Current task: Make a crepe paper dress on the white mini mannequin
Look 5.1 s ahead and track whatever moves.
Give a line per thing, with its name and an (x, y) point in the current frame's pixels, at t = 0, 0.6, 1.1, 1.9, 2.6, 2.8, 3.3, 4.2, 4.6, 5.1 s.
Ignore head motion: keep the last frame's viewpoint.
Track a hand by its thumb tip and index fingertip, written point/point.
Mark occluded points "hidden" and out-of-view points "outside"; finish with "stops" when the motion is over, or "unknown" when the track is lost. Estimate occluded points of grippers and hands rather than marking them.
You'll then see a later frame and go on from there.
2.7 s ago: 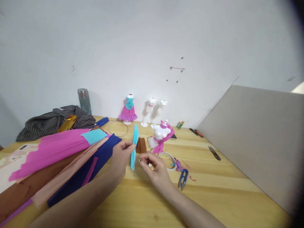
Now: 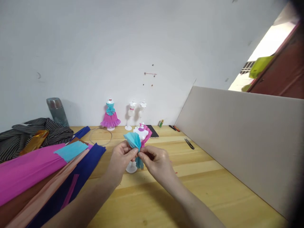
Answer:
left hand: (141, 149)/(138, 148) (142, 147)/(139, 152) (141, 146)/(137, 152) (138, 146)/(134, 152) (138, 146)/(134, 153) (138, 146)/(133, 152) (137, 146)/(133, 151) (128, 136)/(127, 138) (135, 136)/(133, 137) (140, 139)/(138, 138)
right hand: (140, 153)/(137, 159) (141, 150)/(138, 156) (139, 149)/(143, 156) (138, 147)/(146, 153) (139, 146)/(144, 143) (138, 146)/(141, 143) (138, 146)/(138, 143) stops

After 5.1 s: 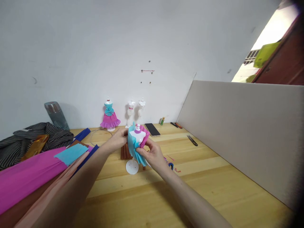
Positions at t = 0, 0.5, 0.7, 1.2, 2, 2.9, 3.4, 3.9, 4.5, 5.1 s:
left hand: (138, 140)/(137, 139) (123, 133)/(130, 132) (128, 141)/(131, 138) (124, 139)/(128, 141) (123, 141)/(124, 141) (124, 139)/(125, 143) (122, 137)/(124, 143) (131, 144)/(128, 143) (127, 141)/(128, 145) (129, 144)/(130, 149)

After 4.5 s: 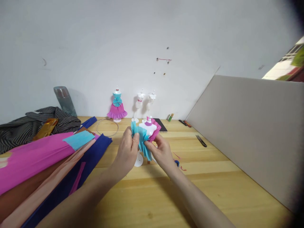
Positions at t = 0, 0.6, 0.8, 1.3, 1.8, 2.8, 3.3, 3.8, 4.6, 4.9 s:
left hand: (137, 133)/(137, 138) (139, 137)/(139, 141) (138, 134)/(139, 140) (140, 137)/(140, 138) (138, 135)/(138, 138) (140, 134)/(146, 133) (138, 131)/(145, 128) (137, 136)/(146, 128) (138, 132)/(138, 136) (139, 128)/(147, 124)

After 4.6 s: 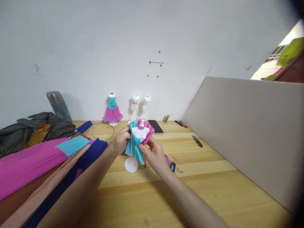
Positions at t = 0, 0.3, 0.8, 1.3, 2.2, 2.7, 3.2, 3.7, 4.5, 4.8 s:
left hand: (132, 136)/(131, 140) (132, 132)/(140, 127) (125, 125)/(141, 123) (126, 122)/(143, 124) (133, 148)/(130, 149) (131, 145)/(133, 144) (131, 142)/(132, 145) (131, 143)/(132, 145) (128, 141)/(128, 141) (131, 146)/(130, 145)

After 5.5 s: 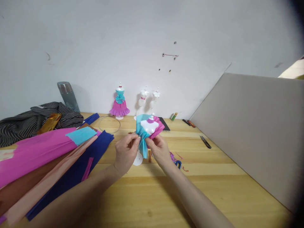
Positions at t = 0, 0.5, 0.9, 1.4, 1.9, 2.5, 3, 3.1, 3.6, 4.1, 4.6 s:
pink pleated crepe paper bodice piece: (159, 129) (159, 129) (158, 129) (157, 129) (157, 130) (157, 130) (157, 130) (157, 130) (156, 130) (153, 132) (153, 131)
left hand: (138, 138)/(140, 140) (137, 137)/(139, 136) (139, 136)/(137, 132) (139, 137)/(138, 139) (139, 136)/(138, 139) (143, 139)/(140, 138) (143, 139)/(139, 139) (142, 137)/(139, 139) (141, 137)/(139, 139) (139, 136)/(137, 138) (139, 135)/(137, 137)

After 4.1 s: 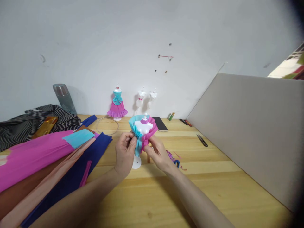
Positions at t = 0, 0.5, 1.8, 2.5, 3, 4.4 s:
right hand: (144, 144)/(142, 145) (144, 141)/(142, 145) (146, 140)/(143, 146) (144, 138)/(141, 144) (146, 137)/(142, 144) (146, 138)/(139, 138)

